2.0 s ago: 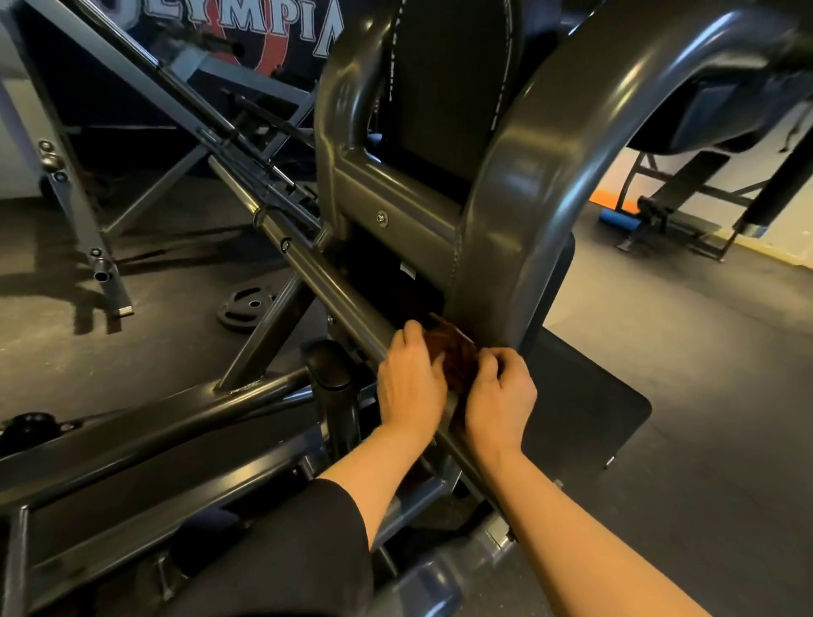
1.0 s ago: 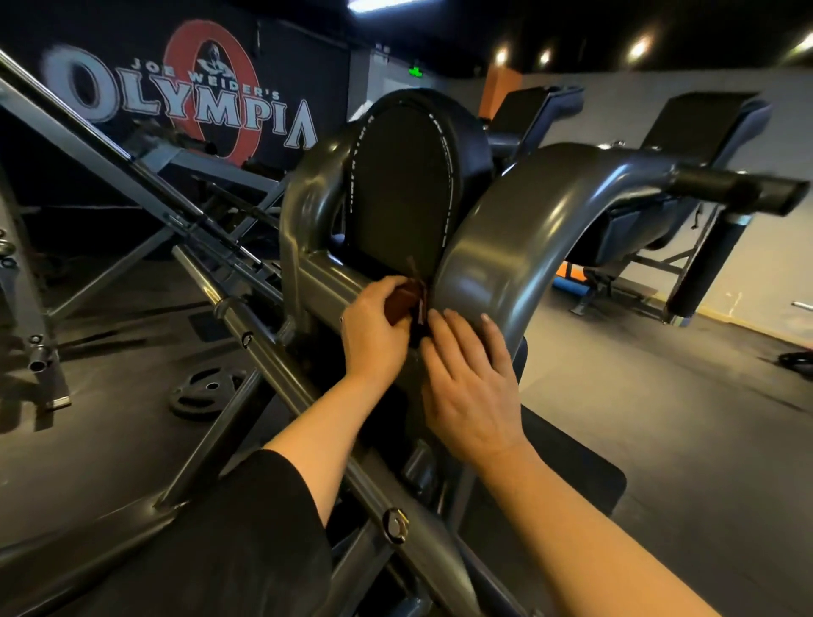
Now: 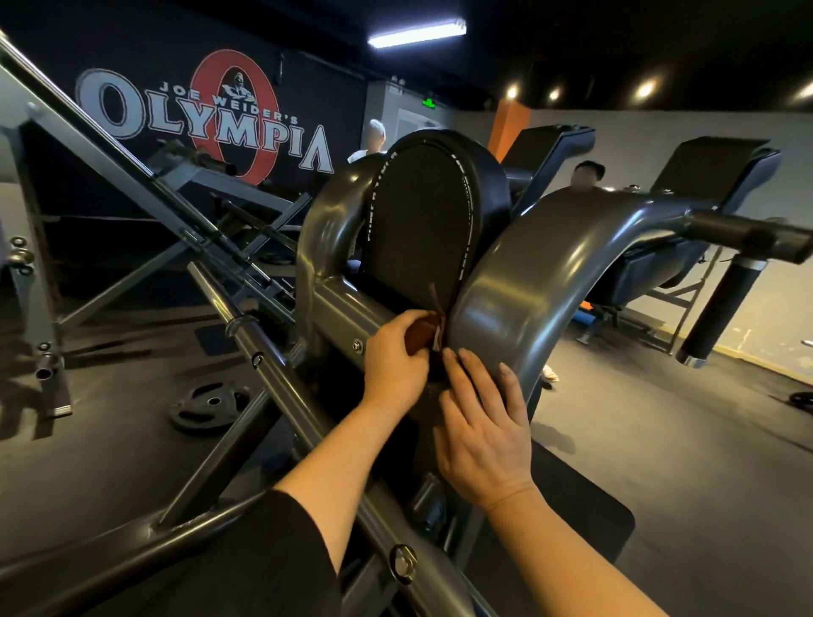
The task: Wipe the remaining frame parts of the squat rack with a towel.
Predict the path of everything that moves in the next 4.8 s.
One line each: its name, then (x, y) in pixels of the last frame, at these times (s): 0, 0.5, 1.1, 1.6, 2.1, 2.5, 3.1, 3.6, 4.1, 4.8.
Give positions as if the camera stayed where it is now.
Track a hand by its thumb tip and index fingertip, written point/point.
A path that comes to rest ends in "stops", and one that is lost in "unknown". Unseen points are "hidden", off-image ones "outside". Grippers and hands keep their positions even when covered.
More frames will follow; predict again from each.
dark brown towel: (423, 333) (422, 338) (335, 462) (287, 384) (262, 353) (280, 370) (317, 285) (690, 465) outside outside
left hand: (421, 348)/(434, 311) (426, 352)/(433, 324) (323, 437)/(339, 426) (286, 407)/(285, 380) (292, 401)/(269, 381) (296, 392)/(273, 379) (328, 307)/(334, 286) (581, 475)/(575, 445) outside outside
right hand: (441, 408)/(449, 382) (434, 413)/(443, 385) (338, 483)/(338, 421) (306, 376)/(296, 363) (267, 364)/(259, 338) (294, 372)/(282, 356) (336, 290)/(331, 277) (756, 517)/(723, 460) outside outside

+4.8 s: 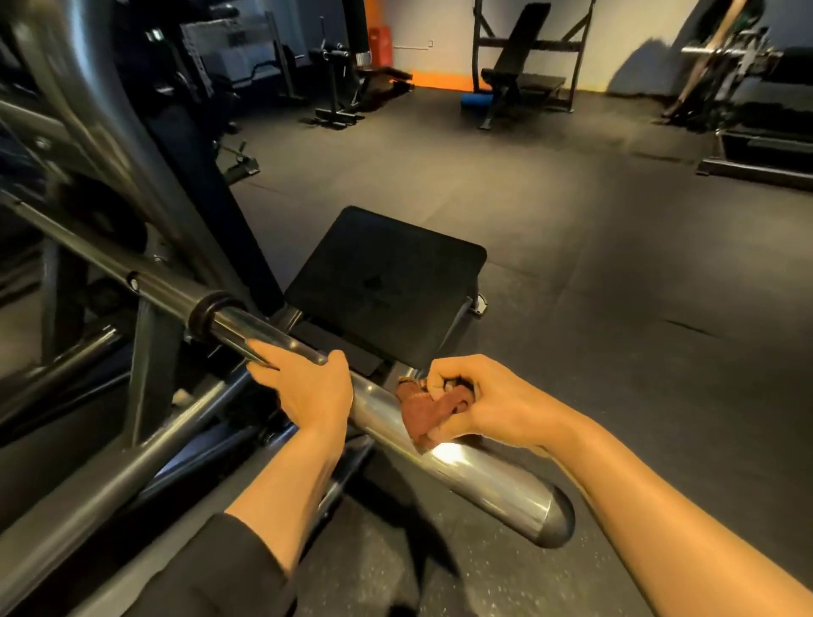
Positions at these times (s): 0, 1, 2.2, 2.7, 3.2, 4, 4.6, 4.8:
dark brown towel: (429, 410) (378, 296) (212, 348) (229, 364) (199, 387) (316, 402) (343, 398) (371, 399)
left hand: (332, 353)/(249, 343) (353, 296)/(340, 301) (231, 338)/(215, 350) (231, 374)/(214, 362) (206, 403)/(189, 388) (320, 402)/(305, 402) (355, 408)/(341, 401) (379, 413)/(364, 397)
right hand: (425, 439)/(446, 409) (373, 282)/(367, 285) (250, 340)/(234, 343) (242, 344)/(228, 341) (242, 349)/(233, 343) (330, 406)/(315, 402) (363, 411)/(341, 402) (385, 413)/(368, 397)

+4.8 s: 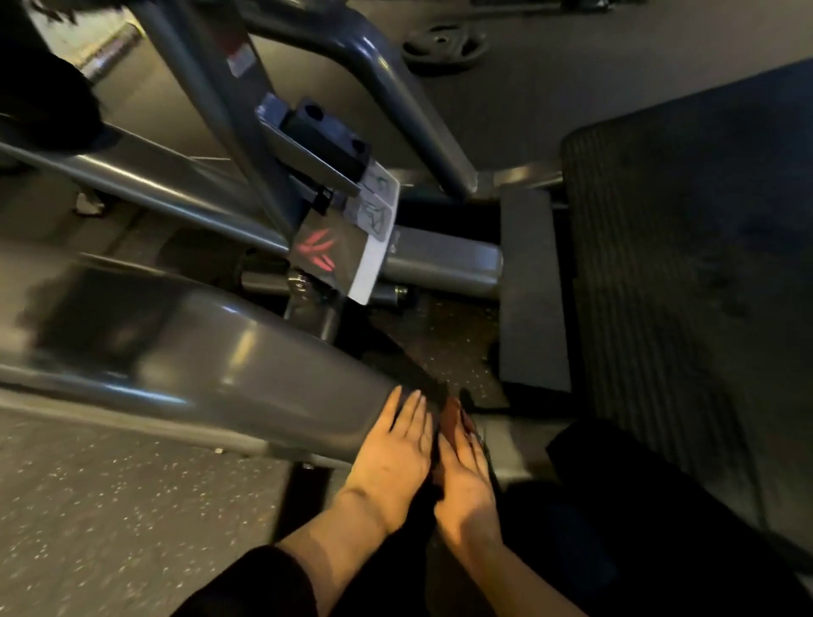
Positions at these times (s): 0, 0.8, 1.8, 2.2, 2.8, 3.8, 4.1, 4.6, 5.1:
dark brown towel: (451, 424) (314, 520) (283, 380) (284, 388) (357, 341) (242, 84) (251, 95) (311, 231) (314, 224)
left hand: (420, 466)/(437, 405) (311, 479)/(323, 470) (280, 394)/(285, 377) (285, 404)/(280, 386) (329, 344)/(323, 347) (269, 166)/(206, 70) (256, 160)/(191, 64) (312, 222)/(313, 188) (319, 256)/(327, 196)
right hand: (435, 479)/(450, 412) (310, 521)/(320, 483) (281, 419)/(300, 389) (295, 417)/(295, 418) (326, 336)/(345, 317) (247, 110)/(253, 66) (247, 97)/(255, 80) (319, 210)/(308, 200) (323, 223)/(332, 191)

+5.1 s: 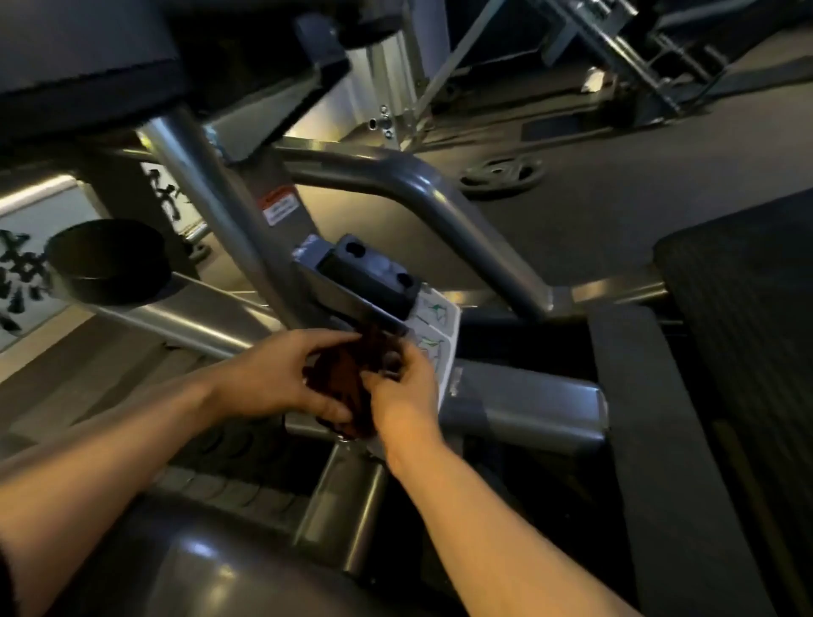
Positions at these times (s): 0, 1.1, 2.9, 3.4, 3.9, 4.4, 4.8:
dark brown towel: (352, 378) (460, 350) (391, 208) (298, 105) (305, 145) outside outside
left hand: (351, 426)/(370, 343) (431, 430)/(439, 355) (351, 243)/(353, 173) unknown
right hand: (365, 373)/(376, 336) (455, 373)/(456, 342) (399, 204)/(391, 169) (244, 74)/(251, 56) (286, 153)/(290, 134) outside outside

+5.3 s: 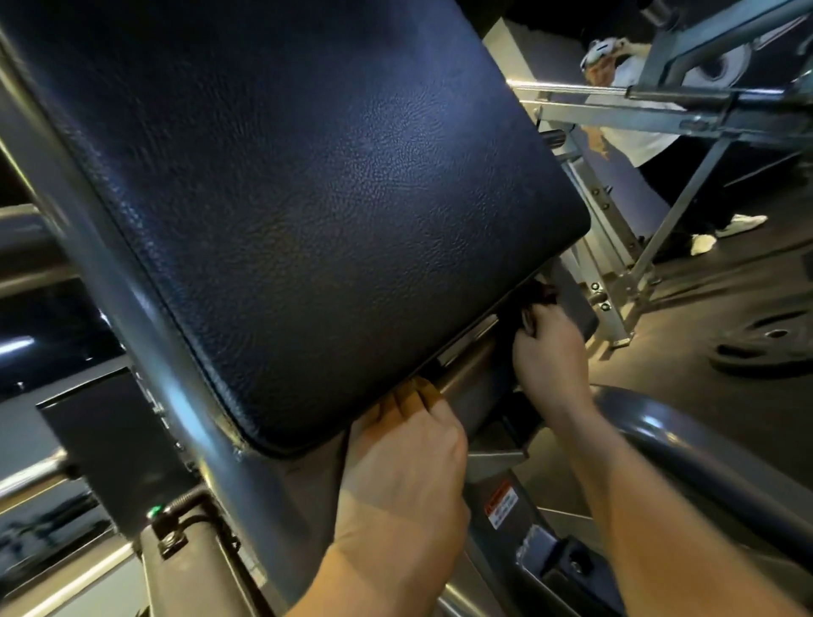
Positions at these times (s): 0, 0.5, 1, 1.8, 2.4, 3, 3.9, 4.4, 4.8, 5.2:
dark brown towel: (536, 300) (445, 447) hidden hidden hidden hidden hidden hidden hidden hidden
left hand: (452, 501)/(411, 400) outside/(471, 499) unknown
right hand: (524, 333)/(513, 320) (458, 483)/(431, 471) unknown

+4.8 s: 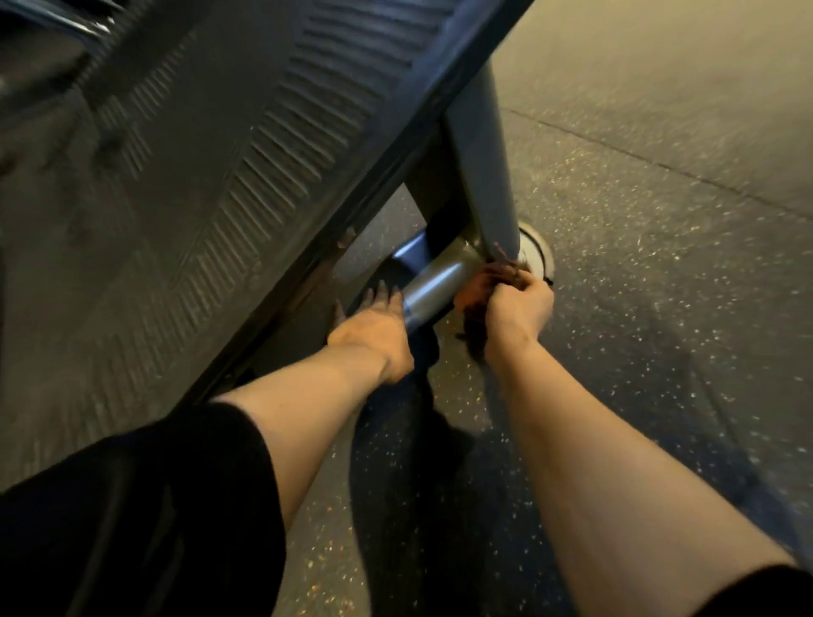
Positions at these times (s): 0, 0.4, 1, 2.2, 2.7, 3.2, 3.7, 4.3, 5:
dark brown towel: (486, 293) (528, 40) (531, 94) (561, 45) (510, 162) (418, 229) (528, 205) (415, 24) outside
left hand: (403, 359)/(398, 288) outside outside outside (527, 143)/(478, 152) (512, 139)/(472, 149) (543, 111)/(493, 111) outside outside
right hand: (496, 287)/(486, 267) (498, 86)/(507, 41) (470, 129)/(501, 75) (561, 48)/(547, 39) (518, 162)/(493, 167) (465, 226)/(436, 234) (534, 206)/(506, 216) (436, 6)/(398, 5) outside

